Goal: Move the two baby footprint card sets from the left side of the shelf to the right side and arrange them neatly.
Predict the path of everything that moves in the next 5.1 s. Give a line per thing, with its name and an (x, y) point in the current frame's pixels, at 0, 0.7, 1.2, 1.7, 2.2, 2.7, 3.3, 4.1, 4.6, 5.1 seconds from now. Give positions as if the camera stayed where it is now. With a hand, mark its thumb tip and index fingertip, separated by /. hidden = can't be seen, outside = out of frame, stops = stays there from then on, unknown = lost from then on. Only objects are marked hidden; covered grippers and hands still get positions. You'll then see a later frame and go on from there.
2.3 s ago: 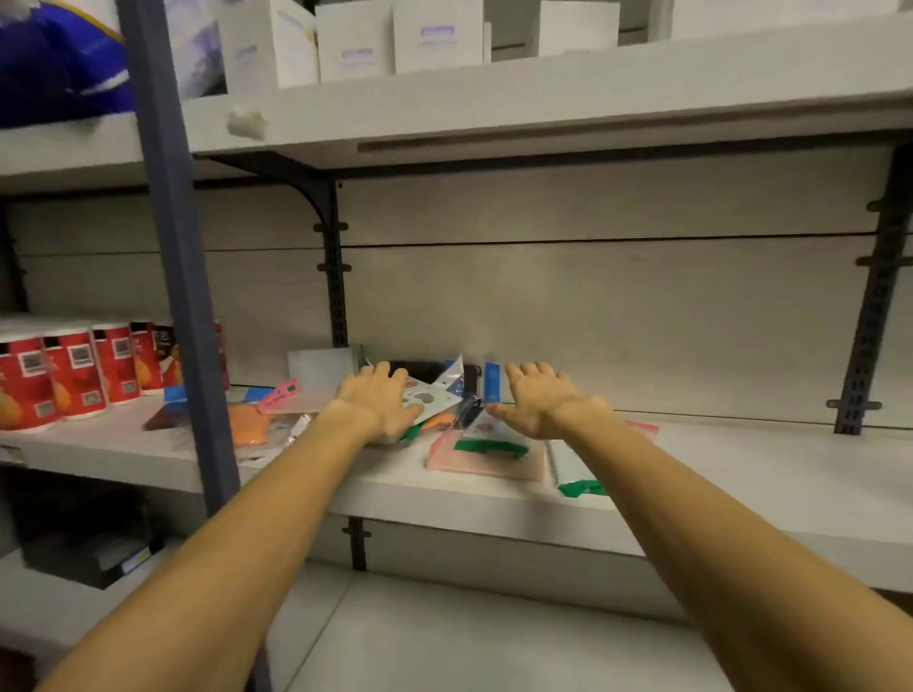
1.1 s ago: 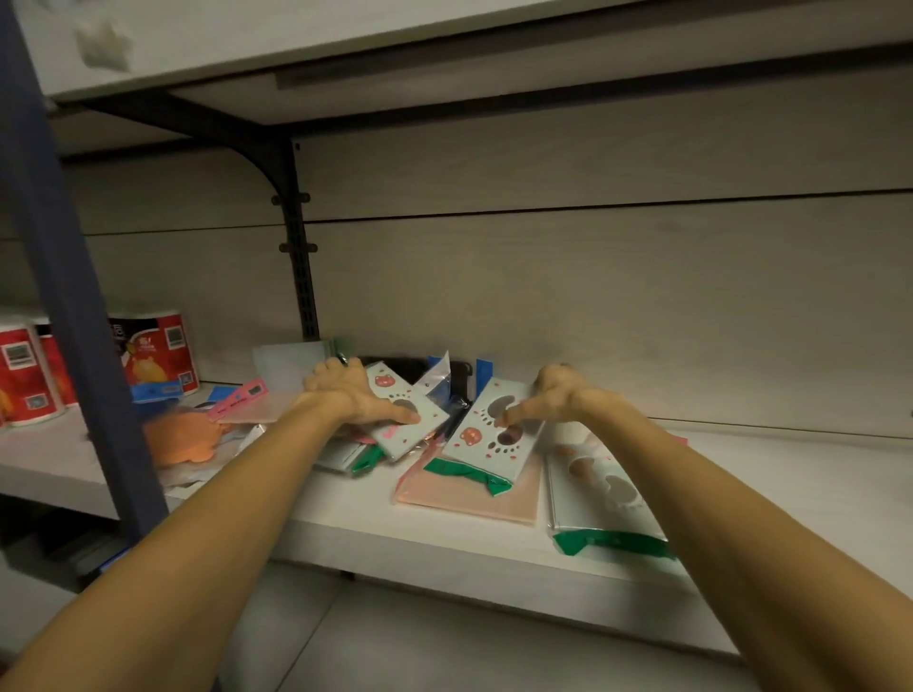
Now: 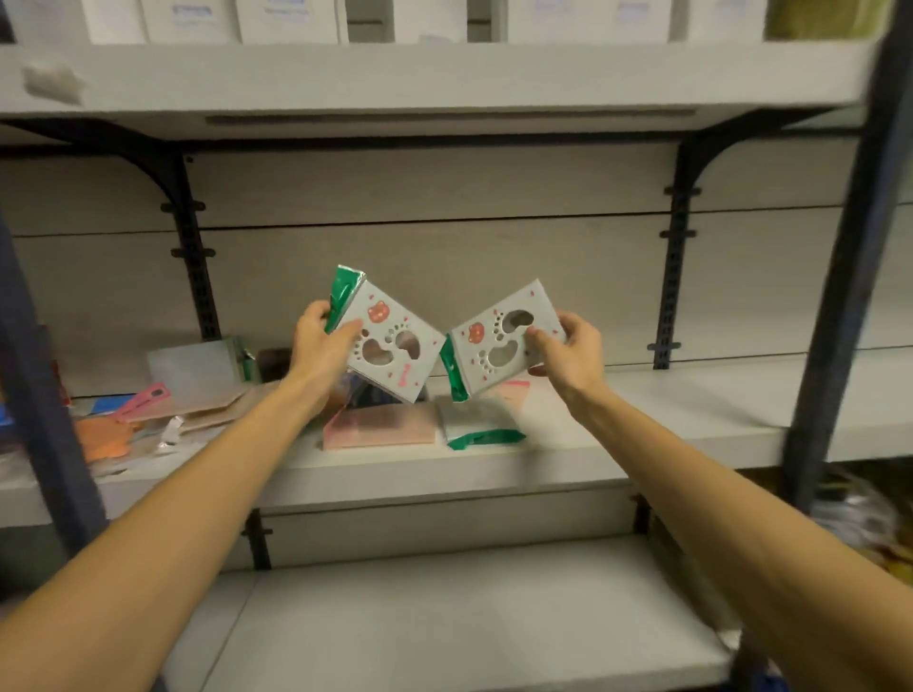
footprint card pack with green header: (385, 340) (692, 385) outside outside outside outside outside outside outside outside
footprint card pack with green header: (502, 340) (844, 354) outside outside outside outside outside outside outside outside
left hand: (357, 324)/(347, 309) (673, 339)/(658, 325) outside outside outside outside outside outside outside outside
right hand: (535, 333)/(538, 322) (895, 350)/(911, 334) outside outside outside outside outside outside outside outside

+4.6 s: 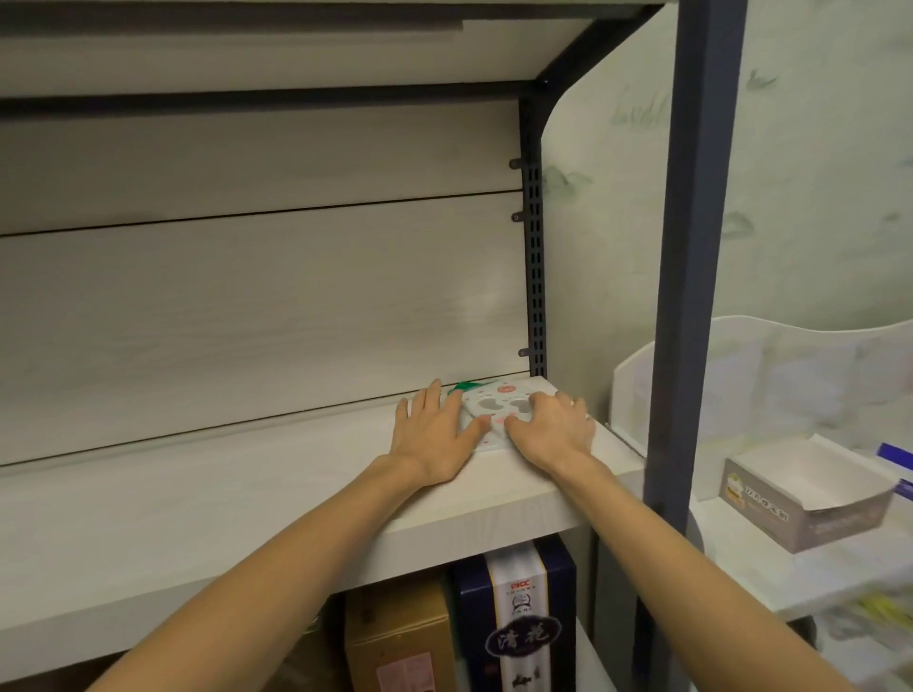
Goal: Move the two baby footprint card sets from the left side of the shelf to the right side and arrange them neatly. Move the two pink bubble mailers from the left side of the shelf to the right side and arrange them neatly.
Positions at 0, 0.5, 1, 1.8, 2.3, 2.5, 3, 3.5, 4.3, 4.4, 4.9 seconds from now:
footprint card pack with green header: (492, 441) (512, 433) stops
left hand: (485, 415)/(461, 390) (203, 430)/(210, 412) outside outside outside outside outside outside outside outside unknown
right hand: (511, 416)/(530, 404) (345, 411)/(368, 360) outside outside outside outside outside outside outside outside unknown

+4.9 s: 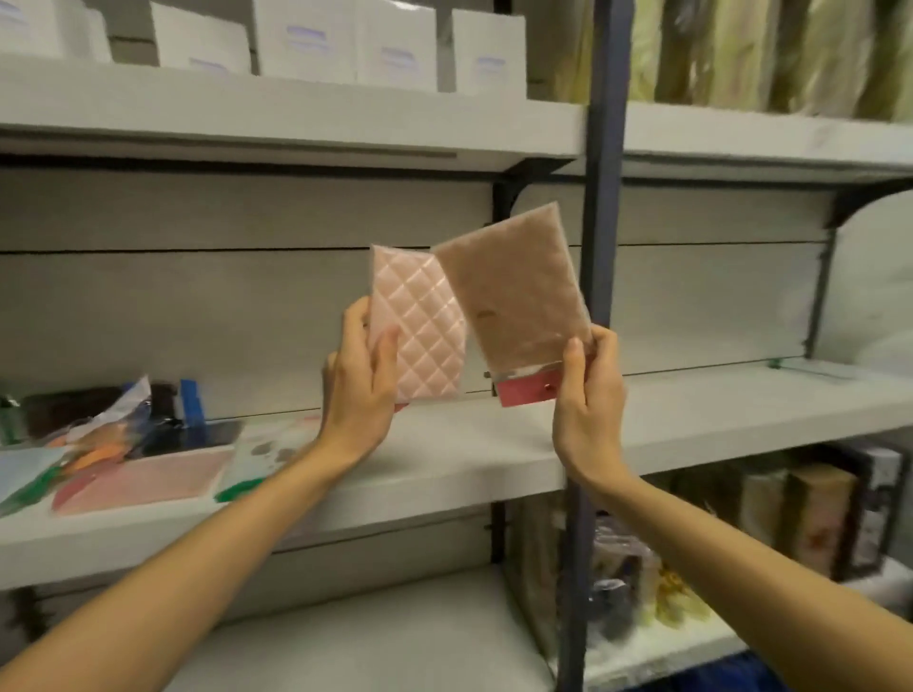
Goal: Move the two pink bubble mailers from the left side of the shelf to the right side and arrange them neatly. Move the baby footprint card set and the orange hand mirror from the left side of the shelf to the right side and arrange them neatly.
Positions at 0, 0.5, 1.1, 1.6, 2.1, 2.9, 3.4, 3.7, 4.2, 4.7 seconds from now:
pink quilted bubble mailer: (418, 324) (705, 416) (733, 380) (736, 375) (769, 366) (833, 382) hidden hidden hidden hidden
pink quilted bubble mailer: (516, 297) (759, 395) (777, 386) (761, 375) (745, 379) stops
left hand: (391, 326)/(385, 306) (684, 381)/(672, 371) (733, 387)/(712, 377) (737, 381)/(700, 375) (766, 385)/(731, 371) (709, 355)/(675, 333) (545, 340)/(520, 292) (367, 417)/(320, 372) (95, 485)/(45, 447) (45, 476)/outside
right hand: (577, 337)/(565, 336) (831, 401)/(812, 405) (808, 383)/(804, 388) (784, 371)/(790, 382) (773, 376)/(776, 379) (752, 335)/(770, 303) (629, 328)/(652, 278) (464, 390)/(466, 323) (217, 423)/(208, 381) (132, 449)/(107, 399)

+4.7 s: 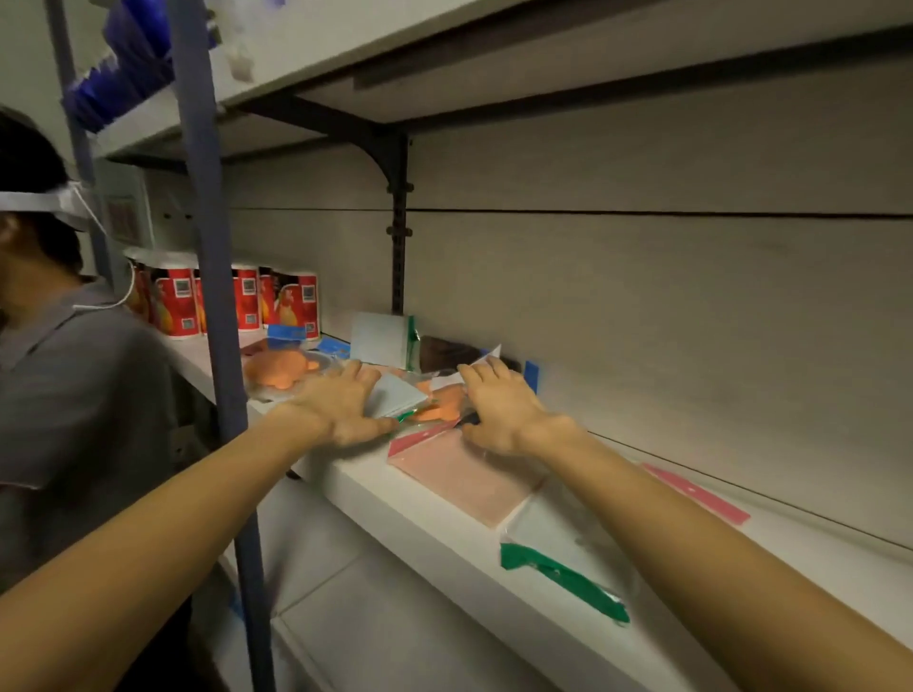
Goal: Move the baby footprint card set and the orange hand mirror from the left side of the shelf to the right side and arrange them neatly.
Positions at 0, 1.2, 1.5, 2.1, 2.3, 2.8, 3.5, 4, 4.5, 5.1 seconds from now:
footprint card pack with green header and heart: (394, 398) (401, 376) (422, 340) (678, 400) outside hidden hidden hidden hidden hidden
orange hand mirror in clear wrap: (444, 404) (448, 396) (469, 383) outside hidden hidden hidden hidden hidden hidden
left hand: (400, 422)/(377, 374) (380, 377)/(392, 375) (390, 345)/(387, 354) (620, 366)/(609, 390) outside unknown
right hand: (465, 426)/(464, 365) (468, 415)/(470, 399) (488, 382)/(504, 376) outside unknown

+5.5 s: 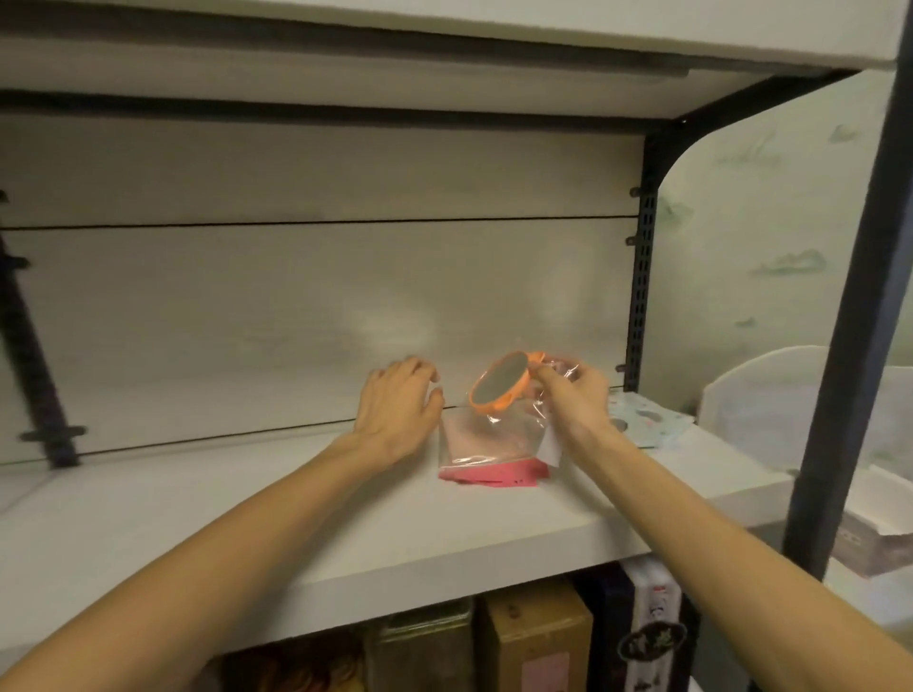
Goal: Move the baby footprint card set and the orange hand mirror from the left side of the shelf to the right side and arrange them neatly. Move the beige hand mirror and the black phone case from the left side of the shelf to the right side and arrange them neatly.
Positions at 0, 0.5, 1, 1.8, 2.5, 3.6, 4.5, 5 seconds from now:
orange hand mirror in clear wrap: (502, 382) (319, 456) (312, 459) stops
left hand: (436, 388)/(434, 382) (286, 483)/(281, 478) (264, 480)/(255, 435) outside outside outside outside outside
right hand: (524, 360)/(537, 365) (343, 454)/(369, 444) (363, 449)/(380, 420) outside outside outside outside outside

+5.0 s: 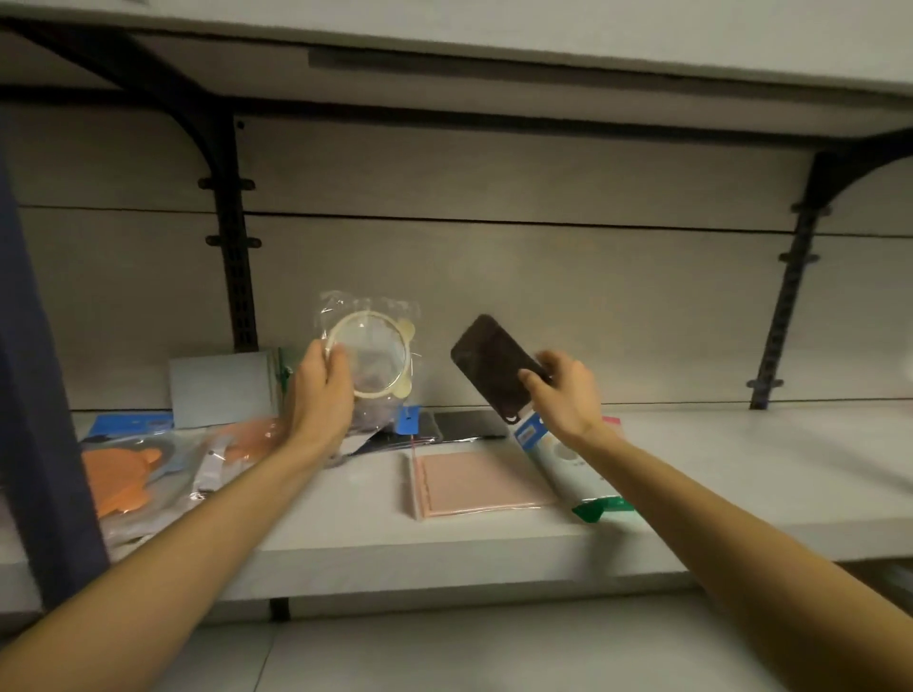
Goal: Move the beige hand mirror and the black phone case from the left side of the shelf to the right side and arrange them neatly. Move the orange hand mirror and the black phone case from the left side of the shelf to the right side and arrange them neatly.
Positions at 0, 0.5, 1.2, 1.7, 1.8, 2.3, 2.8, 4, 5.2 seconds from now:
beige hand mirror in clear wrap: (368, 354) (622, 350) outside outside outside outside outside outside hidden
black phone case with blue tag: (498, 367) (800, 352) outside outside outside outside outside outside hidden
left hand: (336, 346)/(341, 369) (627, 364)/(600, 343) outside outside outside outside outside outside (596, 521)/(546, 447)
right hand: (526, 369)/(523, 365) (845, 371)/(838, 364) outside outside outside outside outside outside (704, 389)/(701, 317)

